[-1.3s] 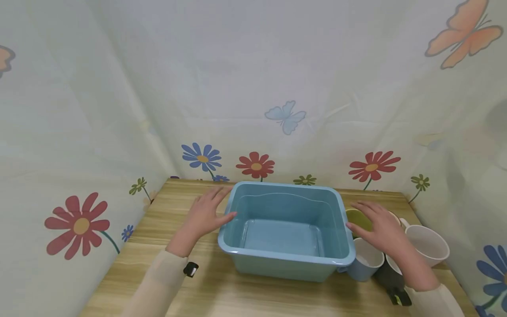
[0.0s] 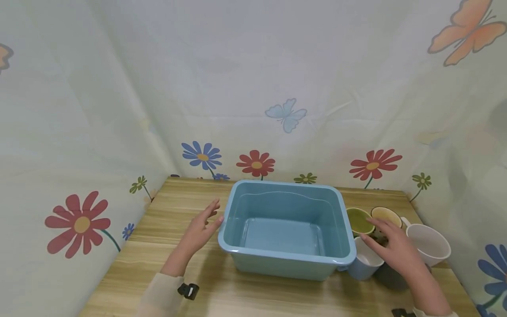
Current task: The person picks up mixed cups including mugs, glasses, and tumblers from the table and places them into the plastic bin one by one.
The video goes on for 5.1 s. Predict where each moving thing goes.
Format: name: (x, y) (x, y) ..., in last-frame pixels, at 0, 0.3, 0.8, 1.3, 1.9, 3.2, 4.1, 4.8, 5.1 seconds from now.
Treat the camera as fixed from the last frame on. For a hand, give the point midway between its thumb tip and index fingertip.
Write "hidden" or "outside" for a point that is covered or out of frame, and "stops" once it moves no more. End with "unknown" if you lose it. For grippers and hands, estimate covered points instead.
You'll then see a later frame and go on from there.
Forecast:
right hand: (355, 227) (358, 230) (359, 241) (355, 248) (349, 250) (347, 249) (349, 249) (349, 252) (351, 253)

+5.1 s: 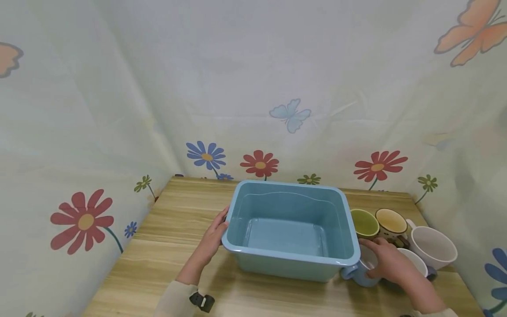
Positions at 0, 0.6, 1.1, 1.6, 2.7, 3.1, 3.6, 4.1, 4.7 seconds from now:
light blue mug: (366, 266) (369, 263) (377, 258) (382, 250) (403, 238) (405, 237) (410, 228) (412, 219) (414, 209)
right hand: (354, 255) (359, 253) (365, 248) (370, 241) (393, 229) (396, 227) (401, 220) (404, 212) (405, 201)

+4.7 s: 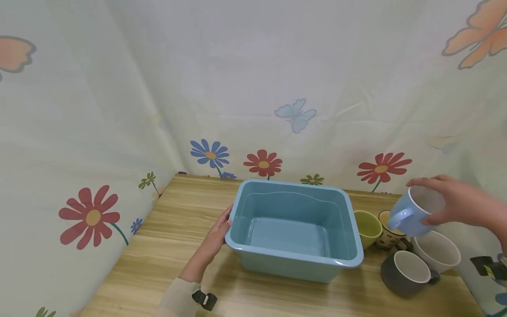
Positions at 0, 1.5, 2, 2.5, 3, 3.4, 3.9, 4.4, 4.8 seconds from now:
light blue mug: (418, 211) (378, 197) (360, 196) (338, 197) (318, 198) (308, 202) (296, 205) (286, 208) (277, 213)
right hand: (409, 204) (367, 191) (349, 190) (327, 192) (306, 193) (297, 196) (287, 200) (276, 204) (268, 209)

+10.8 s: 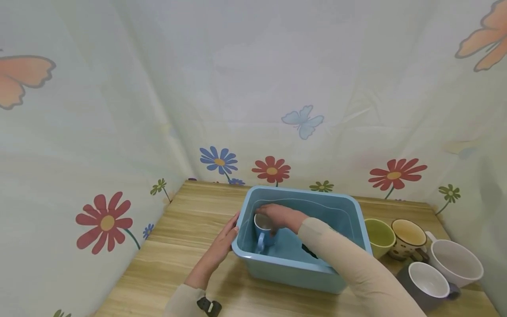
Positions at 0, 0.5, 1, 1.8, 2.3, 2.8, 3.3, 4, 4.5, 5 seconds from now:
right hand: (256, 223) (256, 223) (256, 220) (262, 212) (271, 209) (290, 210) (315, 207) (348, 209) (363, 217) (374, 223)

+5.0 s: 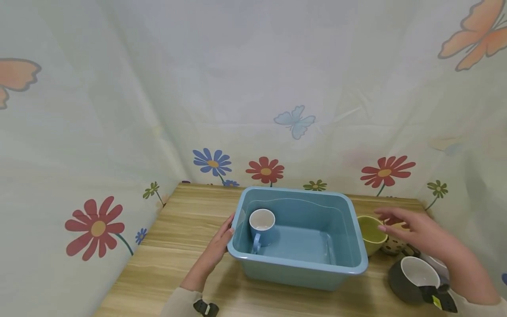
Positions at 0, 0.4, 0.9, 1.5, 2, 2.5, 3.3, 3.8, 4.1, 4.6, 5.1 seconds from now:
right hand: (366, 220) (366, 228) (365, 234) (361, 235) (358, 234) (354, 229) (352, 226) unknown

